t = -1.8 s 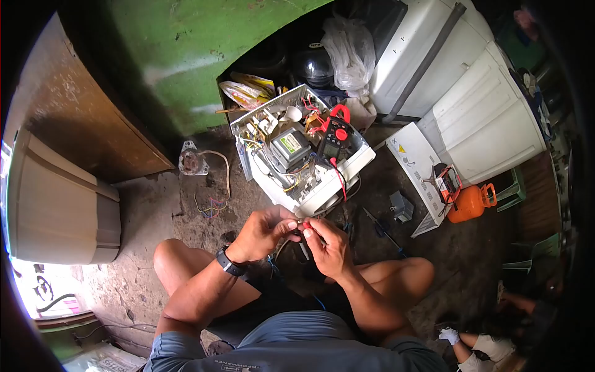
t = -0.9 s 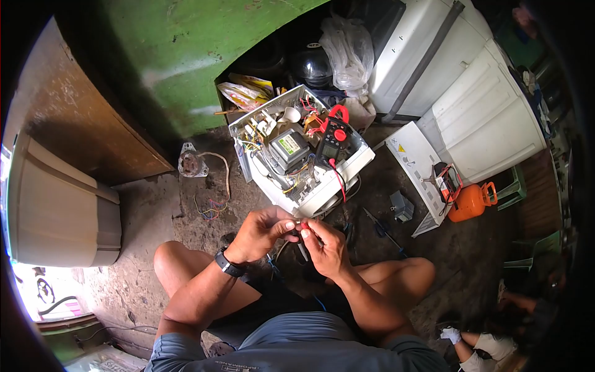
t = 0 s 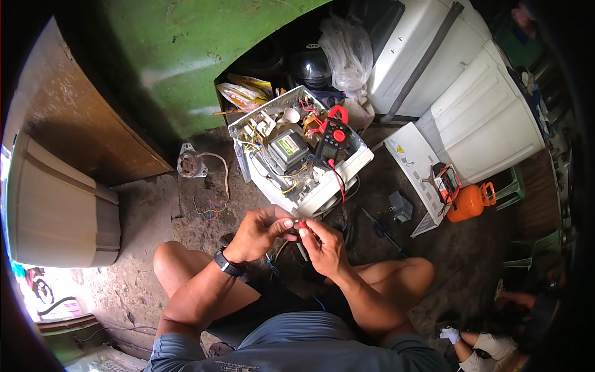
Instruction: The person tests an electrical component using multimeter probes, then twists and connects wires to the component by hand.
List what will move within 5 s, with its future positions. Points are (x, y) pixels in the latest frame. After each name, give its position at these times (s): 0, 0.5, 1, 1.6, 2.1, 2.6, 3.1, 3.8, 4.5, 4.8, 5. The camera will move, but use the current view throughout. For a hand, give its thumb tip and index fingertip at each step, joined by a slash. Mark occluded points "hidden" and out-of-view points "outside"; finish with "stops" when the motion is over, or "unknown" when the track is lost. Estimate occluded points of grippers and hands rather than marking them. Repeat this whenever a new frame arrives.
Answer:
red multimeter probe: (303, 224) (304, 222) (304, 220) (305, 219) (314, 217) (317, 213) (316, 217) (316, 221) (315, 220) (312, 220) (320, 219)
black multimeter probe: (300, 246) (300, 244) (298, 244) (295, 241) (300, 236) (298, 233) (294, 236) (298, 240) (297, 240) (294, 241) hidden
small cylindrical fuse: (296, 220) (295, 217) (293, 217) (295, 216) (297, 212) (308, 220) (309, 221) (308, 224) hidden hidden hidden
left hand: (290, 221)/(294, 222) (288, 216)/(293, 217) (287, 216)/(292, 217) (290, 218)/(293, 218) (293, 213)/(295, 216) (305, 220)/(306, 221) (307, 223)/(305, 224) (306, 227)/(306, 225) (306, 226)/(306, 227) (305, 225)/(305, 225) (299, 225)/(303, 222)

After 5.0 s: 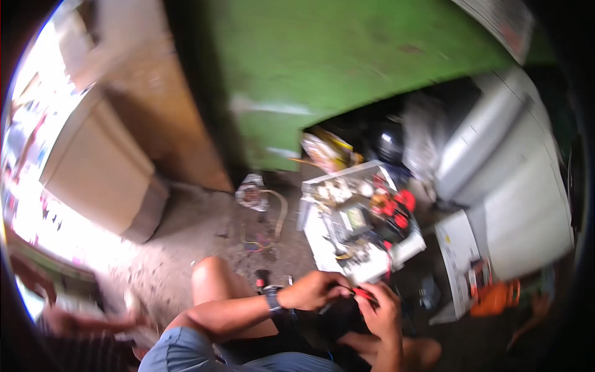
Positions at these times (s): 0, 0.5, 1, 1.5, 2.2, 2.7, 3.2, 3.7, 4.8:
left hand: (343, 292)/(347, 291) (343, 295)/(342, 291) (346, 293)/(348, 289) (345, 293)/(350, 291) (340, 292)/(344, 289) (344, 291)/(349, 288) (338, 283)/(343, 282) (343, 282)/(346, 282) (357, 285)/(357, 284)
right hand: (360, 297)/(363, 287) (346, 296)/(350, 292) (347, 297)/(353, 293) (357, 290)/(355, 290) (346, 290)/(350, 292) (346, 294)/(350, 297) (364, 294)/(360, 284) (353, 300)/(355, 287) (360, 301)/(362, 294)

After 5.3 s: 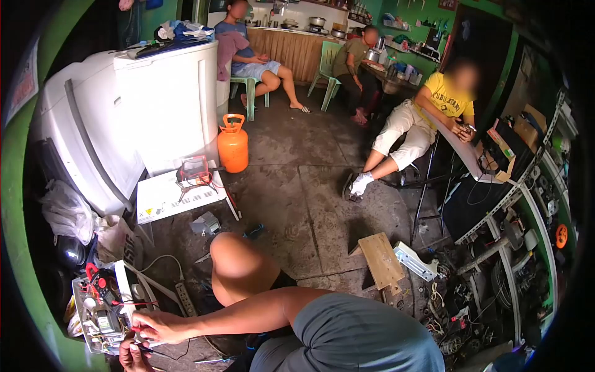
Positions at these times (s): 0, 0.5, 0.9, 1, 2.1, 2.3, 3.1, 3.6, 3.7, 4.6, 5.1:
red multimeter probe: (138, 328) (140, 336) (140, 336) (140, 335) (142, 316) (129, 316) (121, 319) (126, 321) (127, 320) (127, 313) (124, 320)
black multimeter probe: (147, 351) (150, 353) (148, 354) (148, 353) (151, 357) (145, 356) (128, 336) (137, 337) stops
small cylindrical fuse: hidden hidden hidden hidden (137, 345) (131, 345) (117, 325) (124, 326) (124, 326) (125, 322) (120, 325)
left hand: (131, 345)/(132, 341) (133, 343)/(133, 339) (133, 346)/(132, 342) (133, 346)/(132, 342) (136, 348)/(137, 345) (129, 348)/(130, 344) (114, 331)/(117, 328) (122, 329)/(126, 327) (124, 329)/(127, 327) (127, 328)/(125, 322) (120, 332)/(119, 325)
right hand: (143, 330)/(136, 322) (145, 340)/(138, 330) (140, 340)/(143, 338) (140, 340)/(143, 339) (147, 319)/(144, 319) (135, 317)/(129, 317) (125, 321)/(120, 318) (125, 326)/(126, 319) (126, 325)/(127, 319) (127, 320)/(128, 317) (125, 320)/(121, 319)

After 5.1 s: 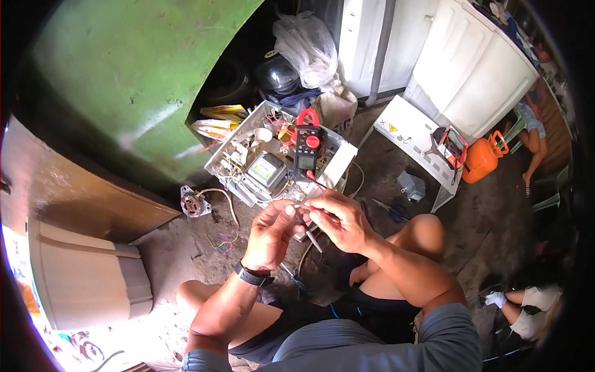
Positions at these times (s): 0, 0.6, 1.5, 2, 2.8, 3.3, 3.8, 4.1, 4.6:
black multimeter probe: (310, 235) (310, 236) (310, 235) (310, 236) (310, 236) (307, 233) (301, 228) stops

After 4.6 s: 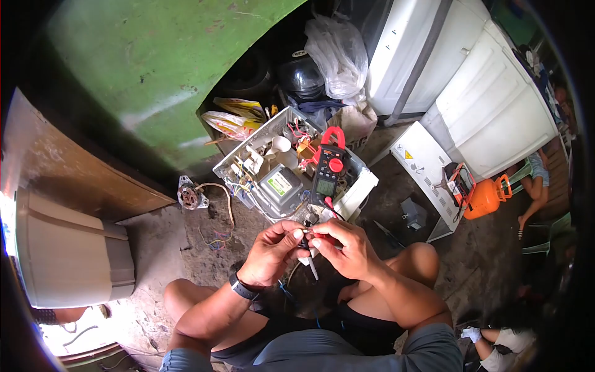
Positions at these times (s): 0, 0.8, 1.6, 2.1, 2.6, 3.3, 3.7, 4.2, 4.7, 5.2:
red multimeter probe: (321, 238) (344, 222) (325, 241) (324, 243) (325, 242) (329, 250) (343, 258) (352, 249) (349, 262) (344, 257)
black multimeter probe: (310, 258) (307, 267) (307, 269) (308, 270) (308, 270) (307, 269) hidden hidden hidden hidden
small cylindrical fuse: (306, 231) (308, 241) (314, 246) (315, 245) (315, 244) (315, 247) (321, 257) (348, 243) hidden hidden
left hand: (296, 233)/(303, 229) (299, 243)/(306, 238) (305, 248)/(312, 243) (307, 247)/(313, 243) (308, 247)/(313, 242) (305, 245)/(310, 242) (312, 260)/(317, 252) (320, 296)/(325, 290) (203, 291)/(207, 276) (229, 335)/(228, 334)
right hand: (316, 242)/(315, 234) (346, 228)/(344, 218) (336, 244)/(328, 237) (334, 251)/(324, 242) (334, 250)/(325, 241) (322, 259)/(322, 241) (328, 258)/(333, 253) (346, 251)/(344, 237) (350, 237)/(348, 232) (350, 232)/(348, 229)

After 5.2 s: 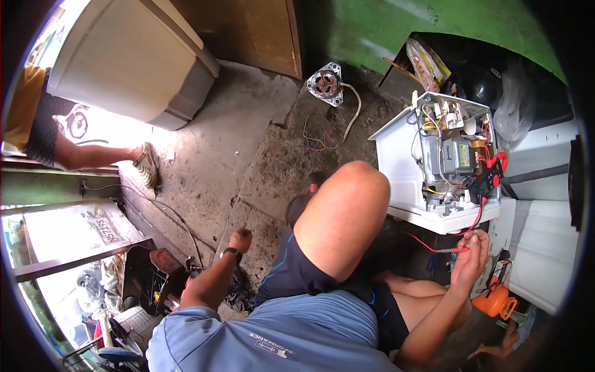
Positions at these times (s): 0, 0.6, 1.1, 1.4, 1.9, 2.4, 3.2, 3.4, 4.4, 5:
red multimeter probe: (456, 250) (453, 246) (462, 237) (465, 233) hidden hidden hidden hidden hidden hidden
small cylindrical fuse: hidden hidden hidden hidden hidden hidden (490, 235) (490, 229) (480, 222) (474, 218)
left hand: (250, 232)/(249, 230) (270, 250)/(267, 248) (269, 219)/(268, 217) (290, 155)/(292, 153) (336, 228)/(337, 219) (333, 227)/(329, 224) (486, 237)/(487, 228) (486, 239)/(489, 225) (476, 216)/(479, 215) (469, 220)/(472, 215)
right hand: (476, 237)/(476, 233) (472, 235)/(470, 231) (470, 236)/(469, 231) (471, 235)/(471, 229) (483, 236)/(483, 229) (483, 238)/(480, 232) (493, 243)/(491, 242) (492, 236)/(492, 234) (478, 235)/(475, 234) (475, 229)/(474, 226)

